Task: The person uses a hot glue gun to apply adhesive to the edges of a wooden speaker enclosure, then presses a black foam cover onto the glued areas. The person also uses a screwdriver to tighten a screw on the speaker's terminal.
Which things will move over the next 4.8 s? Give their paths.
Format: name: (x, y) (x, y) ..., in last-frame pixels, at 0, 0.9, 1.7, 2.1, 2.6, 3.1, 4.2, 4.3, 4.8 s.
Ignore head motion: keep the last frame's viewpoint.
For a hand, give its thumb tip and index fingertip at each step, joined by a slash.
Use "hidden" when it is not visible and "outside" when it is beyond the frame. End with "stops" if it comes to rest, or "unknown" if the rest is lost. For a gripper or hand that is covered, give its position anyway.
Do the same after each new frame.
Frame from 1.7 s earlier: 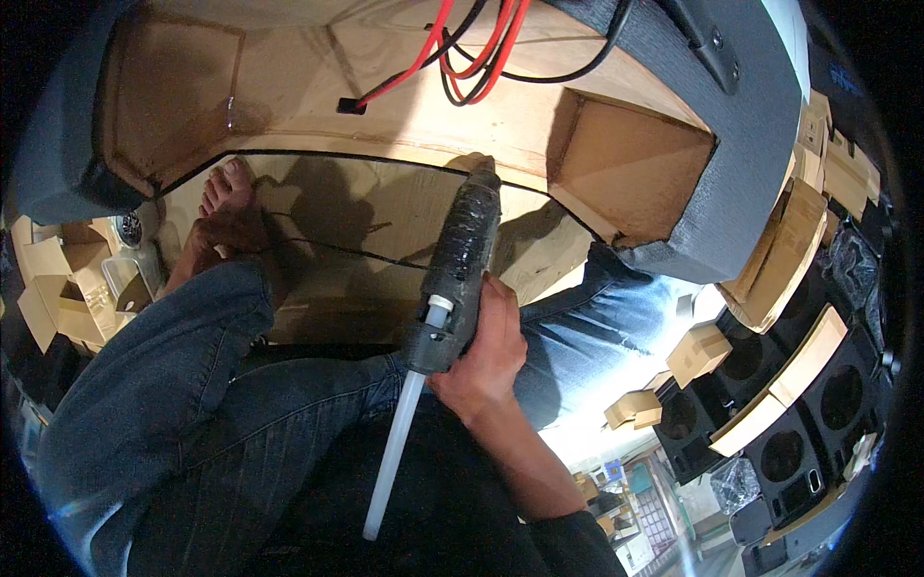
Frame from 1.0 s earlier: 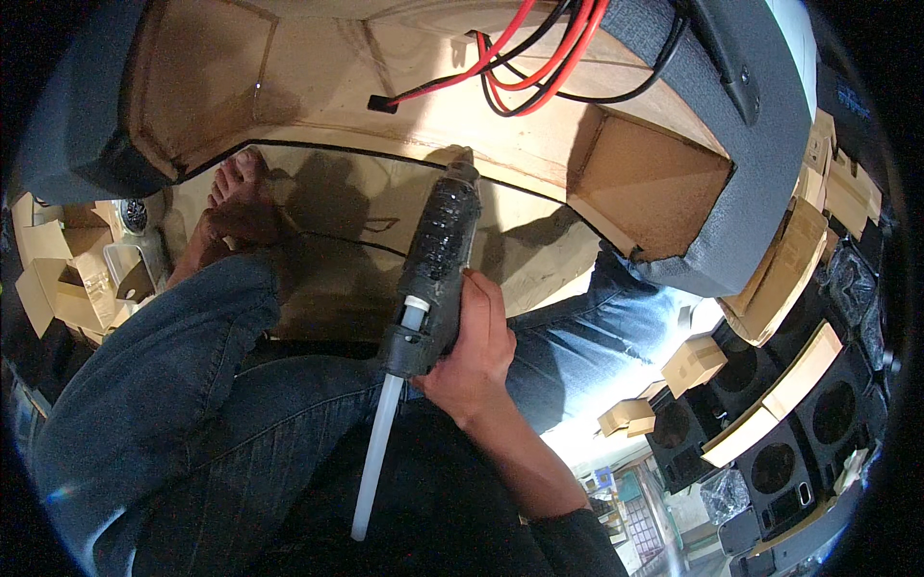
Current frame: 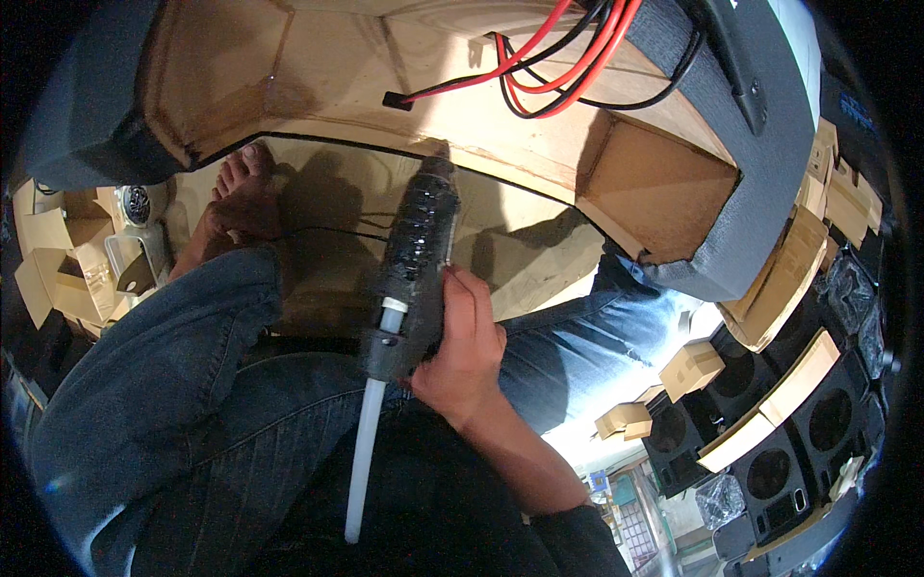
black hot glue gun: (416, 264) (442, 270) (439, 268) (453, 272) (498, 288) (502, 261) (476, 234) (479, 232) (485, 231)
left hand: (259, 155)/(236, 151) (263, 156)/(239, 150) (265, 159)/(239, 146) (268, 160)/(246, 143) (264, 180)/(259, 161) (229, 326)/(232, 286) (433, 286)/(377, 265) (436, 285)/(380, 259) (438, 278)/(396, 255)
right hand: (400, 345)/(443, 264) (404, 339)/(458, 271) (404, 341)/(455, 269) (414, 338)/(471, 275) (450, 344)/(507, 288) (450, 310)/(510, 273) (424, 287)/(477, 254) (427, 284)/(481, 253) (432, 278)/(481, 256)

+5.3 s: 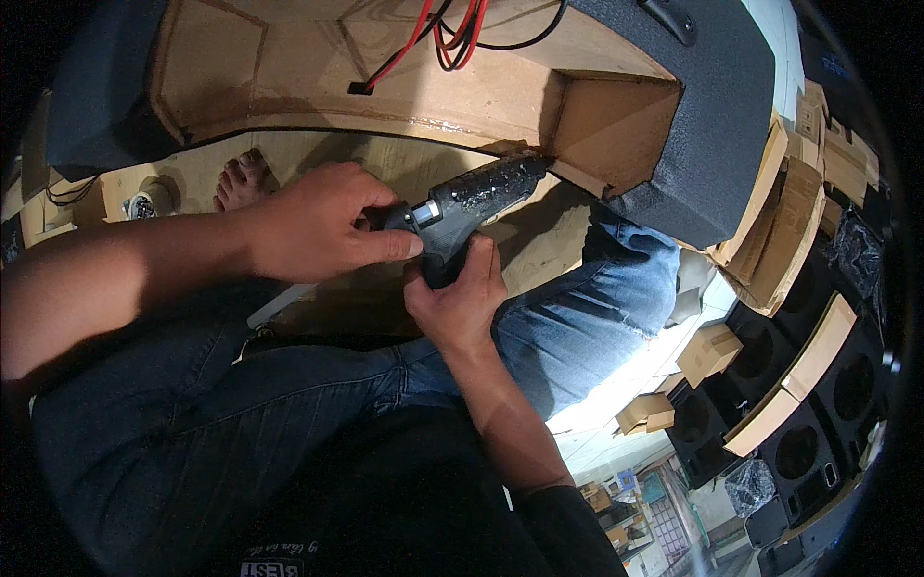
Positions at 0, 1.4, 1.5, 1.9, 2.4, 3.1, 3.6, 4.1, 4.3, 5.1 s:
black hot glue gun: (458, 206) (472, 221) (473, 221) (479, 224) (482, 231) stops
left hand: (414, 250)/(364, 244) (411, 272)/(377, 249) (413, 272)/(378, 248) (413, 282)/(378, 255) (412, 294)/(382, 261) stops
right hand: (416, 258)/(457, 236) (416, 272)/(467, 238) (418, 275)/(468, 240) (422, 270)/(472, 248) (422, 280)/(475, 250) (424, 279)/(477, 251) (423, 274)/(472, 254) (421, 277)/(478, 246) stops

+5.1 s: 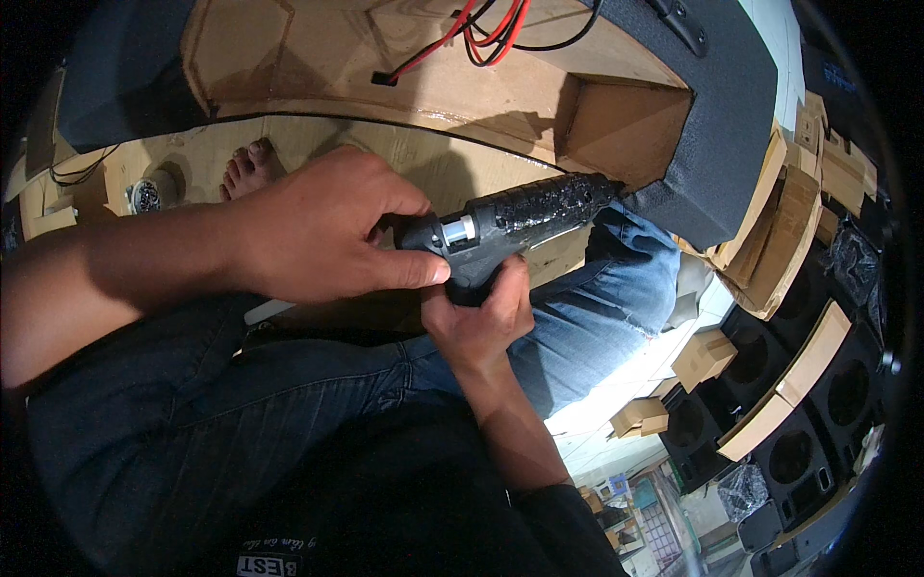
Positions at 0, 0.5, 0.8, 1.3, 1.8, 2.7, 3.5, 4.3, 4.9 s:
black hot glue gun: (501, 224) (497, 223) (499, 225) (486, 231) (477, 216) (497, 210) stops
left hand: (429, 281)/(399, 245) (425, 281)/(393, 247) (429, 282)/(387, 251) (430, 286)/(380, 265) (431, 263)/(371, 253) (455, 249)/(389, 241) (459, 255)/(394, 243) (468, 251)/(398, 241) (460, 255)/(388, 243)
right hand: (431, 266)/(489, 242) (436, 263)/(488, 244) (434, 265)/(492, 243) (425, 272)/(483, 248) (426, 265)/(468, 238) stops

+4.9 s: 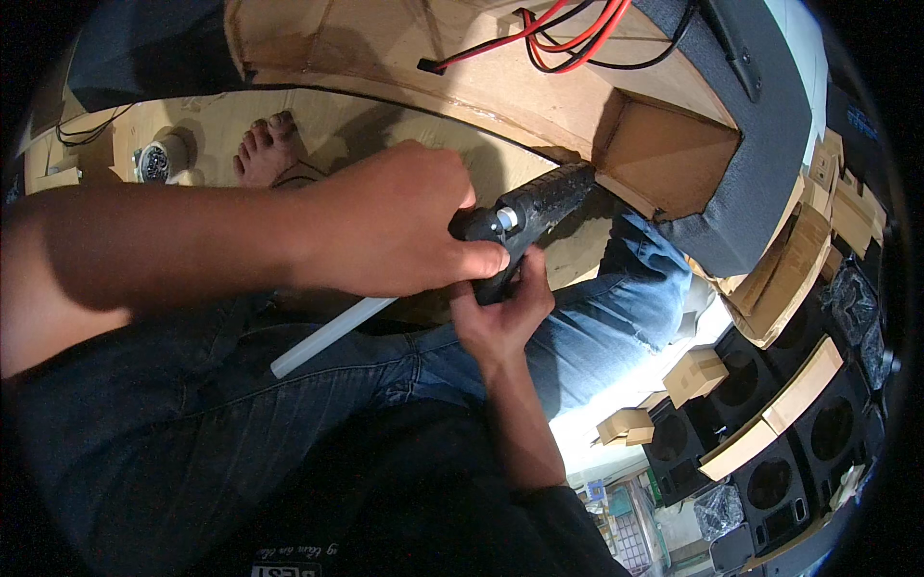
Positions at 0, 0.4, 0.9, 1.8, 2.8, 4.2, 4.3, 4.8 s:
black hot glue gun: (528, 213) (532, 217) (539, 222) (553, 241) (568, 265) (556, 228) (555, 227) (550, 224)
left hand: (497, 260)/(421, 238) (497, 267)/(425, 245) (497, 277)/(424, 254) (495, 302)/(428, 279) (499, 331)/(435, 290) (474, 264)/(440, 228) (472, 263)/(439, 228) (468, 250)/(445, 217)
right hand: (461, 263)/(500, 240) (465, 262)/(504, 244) (458, 270)/(514, 244) (463, 278)/(522, 255) (473, 288)/(539, 266) (473, 252)/(544, 237) (472, 251)/(542, 236) (468, 240)/(552, 239)

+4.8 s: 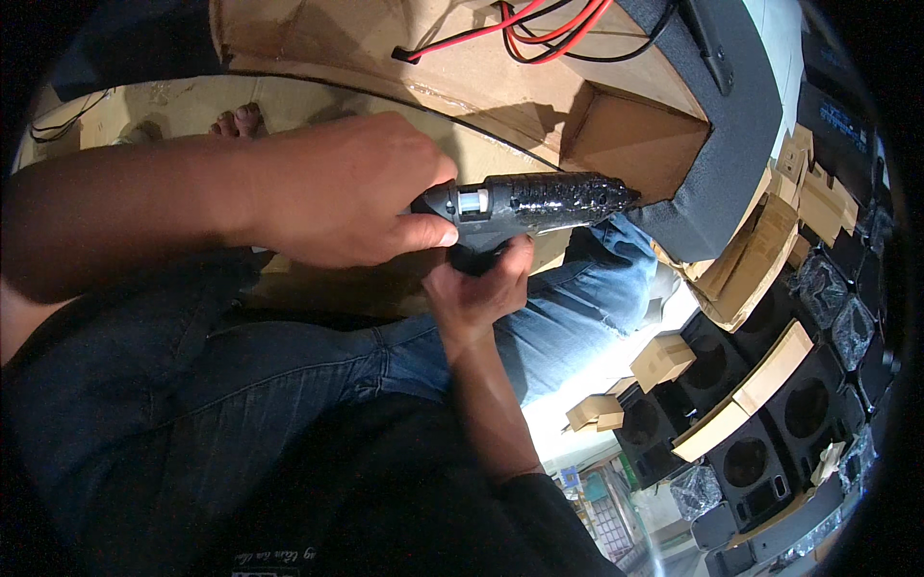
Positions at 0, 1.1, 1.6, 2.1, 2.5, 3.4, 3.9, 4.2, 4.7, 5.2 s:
black hot glue gun: (515, 206) (514, 198) (525, 192) (534, 189) (540, 184) (508, 219) (516, 224) (515, 223) (517, 220) (527, 216)
left hand: (434, 234)/(410, 201) (433, 228)/(405, 194) (442, 221)/(418, 183) (445, 217)/(421, 179) (455, 219)/(432, 174) (401, 268)/(402, 222) (413, 269)/(412, 219) (412, 270)/(409, 221) (413, 266)/(411, 219) (414, 262)/(417, 217)
right hand: (432, 226)/(517, 222) (428, 218)/(517, 216) (443, 220)/(511, 203) (450, 213)/(513, 199) (460, 213)/(527, 195) (403, 246)/(512, 217) (416, 242)/(510, 218) (413, 244)/(502, 216) (412, 240)/(509, 214) (419, 235)/(514, 207)

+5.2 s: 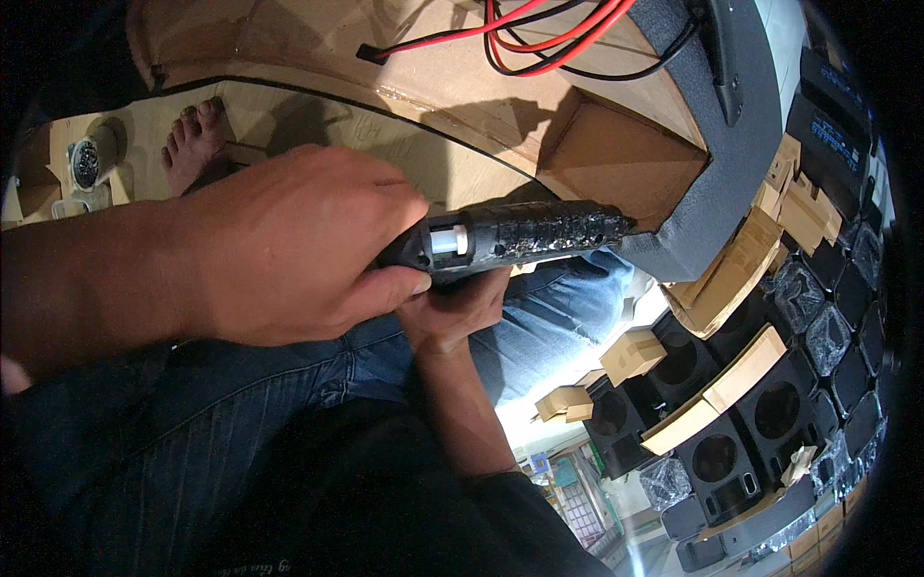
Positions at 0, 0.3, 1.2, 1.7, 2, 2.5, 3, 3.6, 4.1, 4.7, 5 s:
black hot glue gun: (500, 238) (503, 237) (514, 230) (505, 216) (520, 217) (519, 216) (519, 212) (533, 204) (519, 208) (532, 204) (537, 202)
left hand: (378, 290)/(382, 240) (379, 287)/(386, 236) (394, 281)/(391, 229) (392, 273)/(383, 213) (397, 273)/(395, 206) (399, 267)/(388, 215) (403, 256)/(394, 205) (418, 245)/(409, 192) (404, 257)/(390, 209) (422, 253)/(403, 200) (426, 246)/(409, 194)
right hand: (386, 249)/(487, 224) (386, 249)/(485, 226) (392, 246)/(500, 230) (381, 253)/(501, 227) (399, 241)/(516, 232) (395, 237)/(519, 233) (401, 232)/(519, 230) (410, 215)/(509, 201) (402, 234)/(514, 223) (407, 224)/(507, 207) (426, 214)/(510, 205)

